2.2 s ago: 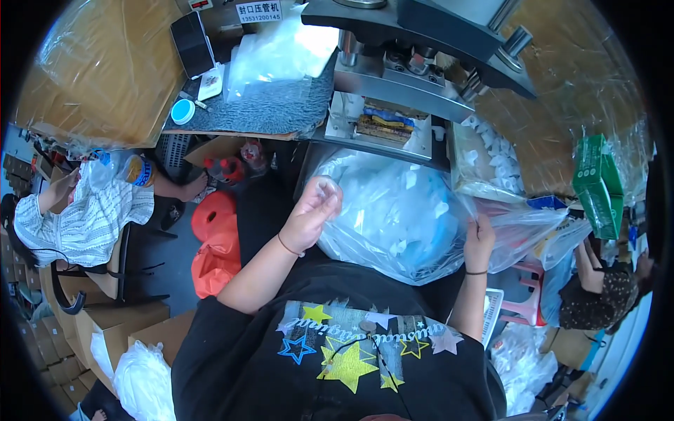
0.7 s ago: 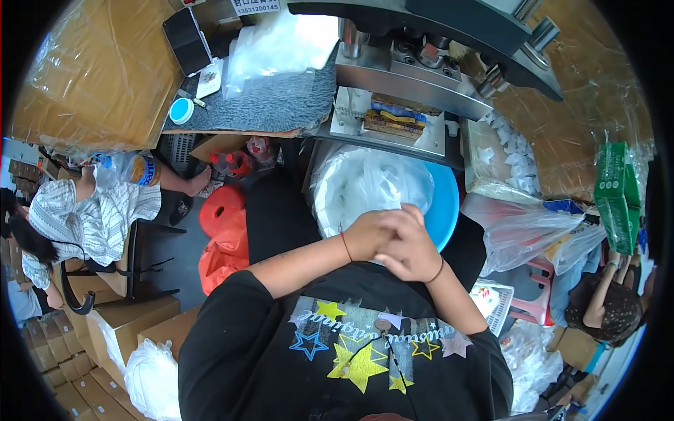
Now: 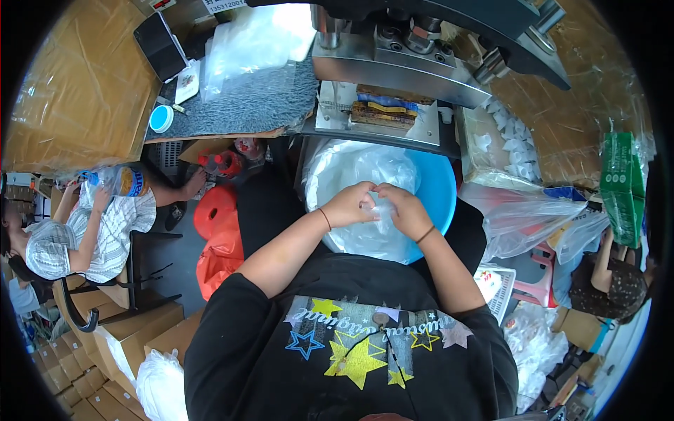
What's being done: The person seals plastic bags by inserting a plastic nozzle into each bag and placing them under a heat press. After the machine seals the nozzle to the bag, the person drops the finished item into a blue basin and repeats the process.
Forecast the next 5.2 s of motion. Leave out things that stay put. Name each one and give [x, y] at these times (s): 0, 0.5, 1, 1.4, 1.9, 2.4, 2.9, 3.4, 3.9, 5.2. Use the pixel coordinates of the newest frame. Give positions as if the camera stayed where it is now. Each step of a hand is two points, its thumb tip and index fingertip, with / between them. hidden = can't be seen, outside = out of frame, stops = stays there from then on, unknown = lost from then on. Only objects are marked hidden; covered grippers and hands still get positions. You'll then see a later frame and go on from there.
clear plastic bag filled with pouches: [371, 198] [370, 199] [371, 199] [371, 199] [372, 200] [374, 202] [372, 203] [377, 197] [379, 185] outside
left hand: [375, 212]/[380, 198] [371, 205]/[375, 198] [377, 206]/[379, 202] [372, 212]/[379, 209] [374, 213]/[377, 205] [368, 209]/[370, 196] [366, 215]/[357, 216] [384, 209]/[389, 205] [390, 212]/[391, 207] unknown
right hand: [386, 208]/[382, 199] [381, 209]/[383, 200] [380, 196]/[383, 193] [379, 213]/[377, 207] [388, 214]/[370, 201] [388, 216]/[390, 213] [400, 190]/[405, 191] [380, 207]/[387, 202] [396, 194]/[390, 196] [350, 157]/[354, 144]

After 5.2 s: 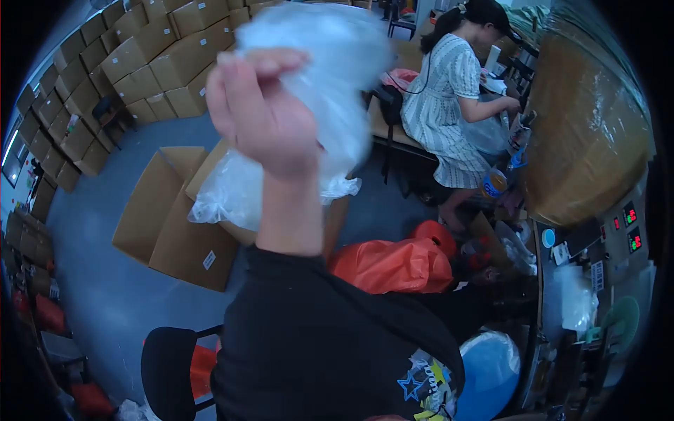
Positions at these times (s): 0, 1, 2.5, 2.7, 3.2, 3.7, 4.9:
clear plastic bag filled with pouches: [321, 84] [312, 163] hidden hidden hidden hidden hidden
blue plastic basin: [487, 375] [464, 381] [476, 382] stops
large clear plastic liner bag: hidden hidden [464, 392] [465, 377] [449, 378] [468, 382] [506, 380]
left hand: [212, 70]/[258, 66] [469, 331]/[465, 335] [492, 347]/[504, 348] [513, 343]/[513, 340] [474, 328]/[480, 325] [491, 343]/[495, 352] [548, 319]/[561, 309]
right hand: [491, 360]/[497, 361] outside outside outside outside [414, 414]/[411, 415] outside

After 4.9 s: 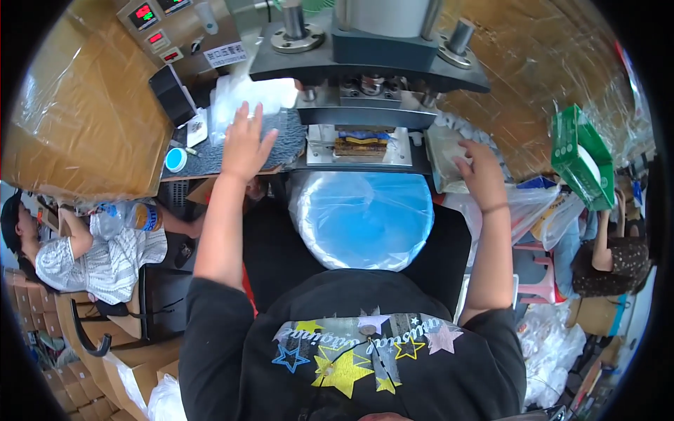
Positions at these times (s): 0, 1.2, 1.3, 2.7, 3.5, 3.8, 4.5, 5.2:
clear plastic pouch: hidden hidden hidden [365, 206] [388, 217] [404, 220] [397, 241] [373, 186]
white plastic nozzle: hidden hidden hidden [371, 167] [391, 186] [417, 175] [411, 197] hidden
left hand: [279, 142]/[269, 117] [376, 231]/[381, 226] [374, 226]/[379, 221] [357, 207]/[363, 209] [375, 221]/[378, 228] [383, 225]/[390, 227] [386, 233]/[396, 238] [321, 138]/[319, 130]
right hand: [460, 164]/[463, 156] [463, 144]/[465, 133] [466, 149]/[468, 138] [388, 169]/[387, 164] [406, 182]/[403, 178] [424, 173]/[420, 174] [442, 175]/[444, 156] [472, 167]/[478, 152]

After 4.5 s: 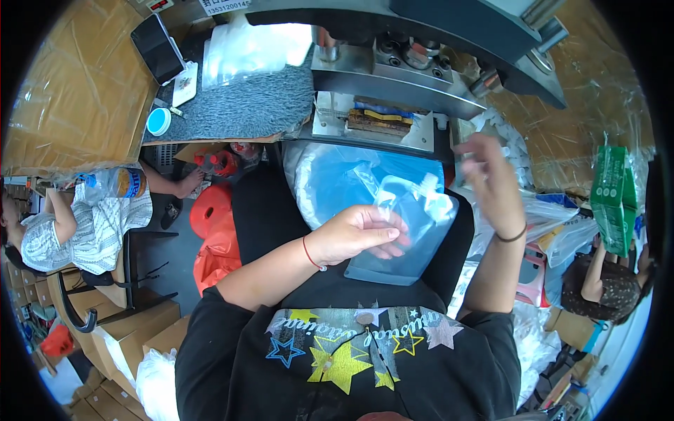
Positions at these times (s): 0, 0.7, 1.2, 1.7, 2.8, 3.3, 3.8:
stack of flat clear pouches: [256, 53] [256, 53] [265, 49] [239, 77] [248, 76] stops
clear plastic pouch: [402, 230] [381, 164] [381, 164] hidden hidden hidden hidden
clear plastic pouch: hidden hidden hidden hidden [390, 174] [375, 174] [375, 174]
white plastic nozzle: hidden [493, 151] [492, 154] [493, 152] [395, 134] [393, 126] [391, 119]
white plastic nozzle: hidden hidden hidden hidden [487, 166] [451, 180] [428, 166]
left hand: [395, 226]/[403, 230] [326, 104]/[323, 94] [296, 30]/[287, 13] [275, 124]/[253, 98] [379, 188]/[389, 180] [270, 108]/[245, 82] [352, 193]/[353, 191]
right hand: [466, 169]/[470, 147] [490, 157]/[499, 143] [488, 158]/[502, 150] [489, 155]/[501, 147] [476, 172]/[478, 153] [452, 179]/[449, 174] [407, 170]/[414, 162]

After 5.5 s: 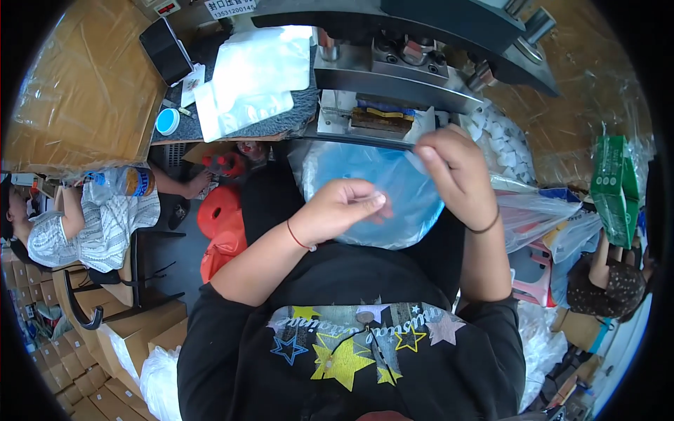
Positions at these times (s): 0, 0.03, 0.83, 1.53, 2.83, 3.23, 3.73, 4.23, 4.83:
clear plastic pouch: [398, 195] [397, 203] [391, 162] [385, 184] hidden hidden hidden hidden hidden
white plastic nozzle: [416, 160] [425, 164] [394, 113] hidden hidden hidden hidden hidden hidden
clear plastic pouch: hidden hidden hidden [355, 159] [378, 174] hidden hidden hidden hidden
clear plastic pouch: hidden hidden hidden hidden [313, 126] [388, 183] [393, 195] [379, 163] hidden
left hand: [383, 198]/[386, 204] [387, 202]/[391, 208] [385, 172]/[394, 170] [329, 163]/[333, 162] [295, 145]/[302, 140] [370, 182]/[377, 186] [387, 191]/[393, 187] [284, 114]/[265, 89] [377, 191]/[377, 190]
right hand: [414, 156]/[416, 149] [421, 160]/[423, 152] [476, 144]/[474, 128] [421, 167]/[425, 163] [483, 150]/[490, 140] [414, 147]/[414, 138] [485, 147]/[489, 137] [491, 152]/[499, 143] [419, 159]/[417, 145]

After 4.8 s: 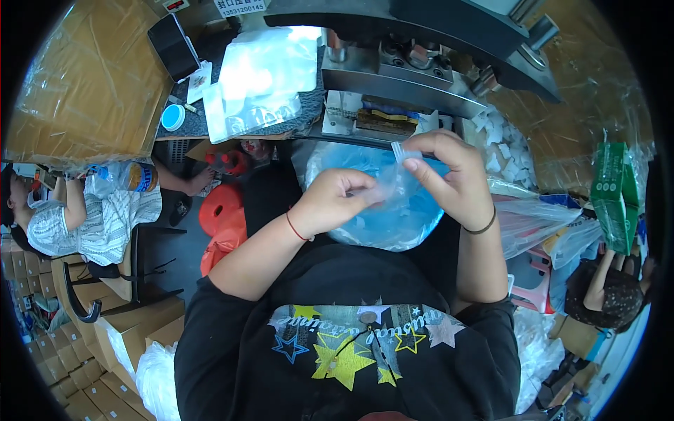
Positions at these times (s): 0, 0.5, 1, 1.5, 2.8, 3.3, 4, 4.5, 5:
clear plastic pouch: [392, 189] [414, 215] [385, 178] [382, 182] hidden hidden hidden hidden hidden
white plastic nozzle: [404, 154] [439, 174] hidden hidden hidden hidden hidden hidden hidden
clear plastic pouch: hidden hidden hidden [309, 127] [382, 177] hidden hidden hidden hidden
clear plastic pouch: hidden hidden hidden hidden hidden [392, 182] [380, 174] stops
clear plastic pouch: hidden hidden hidden hidden hidden hidden hidden [317, 137] [399, 188]
white plastic nozzle: hidden hidden hidden hidden hidden hidden hidden [495, 142] [414, 153]
left hand: [377, 193]/[378, 193] [407, 215]/[412, 222] [384, 167]/[392, 163] [294, 147]/[291, 133] [284, 128]/[269, 101] [373, 184]/[375, 186] [370, 148]/[369, 136] [300, 147]/[305, 144] [382, 193]/[386, 198]
right hand: [419, 161]/[417, 148] [444, 170]/[441, 164] [485, 164]/[487, 155] [474, 154]/[481, 147] [491, 155]/[498, 139] [412, 151]/[418, 145] [491, 150]/[496, 138] [496, 143]/[501, 141] [433, 159]/[426, 148]

